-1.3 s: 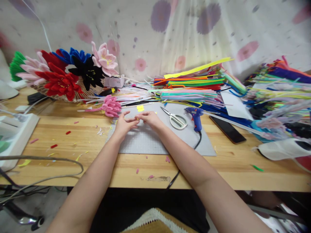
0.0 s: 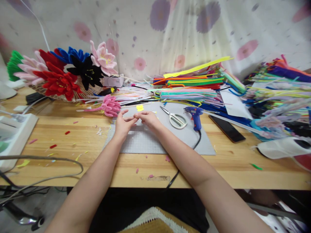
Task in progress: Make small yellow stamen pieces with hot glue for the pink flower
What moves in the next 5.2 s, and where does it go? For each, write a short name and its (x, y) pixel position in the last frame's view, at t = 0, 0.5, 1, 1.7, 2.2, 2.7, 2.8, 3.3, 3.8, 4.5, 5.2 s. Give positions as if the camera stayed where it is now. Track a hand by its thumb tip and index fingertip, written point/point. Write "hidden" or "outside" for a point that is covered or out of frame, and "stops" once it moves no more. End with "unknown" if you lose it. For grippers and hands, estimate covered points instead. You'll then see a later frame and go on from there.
white-handled scissors: (174, 118) (171, 117) (173, 117) (127, 125) (122, 127) (121, 128) (121, 128) (119, 127) (119, 127) (114, 127) (140, 119)
small yellow stamen piece: hidden (136, 117) (135, 117) (113, 117) (110, 121) (109, 121) (109, 122) (109, 121) (109, 121) (102, 126) (119, 120)
left hand: (139, 118)/(129, 111) (138, 119)/(127, 112) (137, 120)/(126, 110) (116, 121)/(108, 110) (113, 124)/(103, 111) (111, 125)/(89, 109) (110, 125)/(90, 109) (110, 126)/(90, 110) (110, 127)/(92, 111) (102, 128)/(91, 110) (119, 125)/(105, 108)
right hand: (134, 114)/(134, 116) (168, 113)/(168, 111) (176, 121)/(178, 121) (127, 132)/(132, 127) (121, 133)/(129, 131) (120, 135)/(127, 131) (120, 136)/(126, 131) (118, 135)/(127, 130) (118, 135)/(128, 129) (114, 134)/(123, 128) (137, 123)/(144, 120)

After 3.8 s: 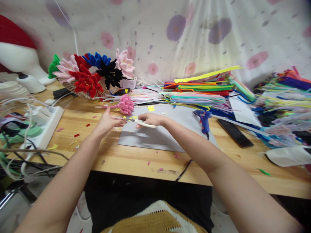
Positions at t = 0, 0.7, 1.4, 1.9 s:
white-handled scissors: (139, 121) (134, 121) (156, 116) (156, 120)
small yellow stamen piece: (125, 117) (119, 120) (135, 117) hidden
left hand: (127, 121)/(111, 107) (122, 122)/(111, 106) (136, 121)/(123, 105) (140, 118)/(119, 101)
right hand: (135, 129)/(142, 125) (131, 127)/(137, 124) (151, 120)/(156, 119) (153, 127)/(158, 123)

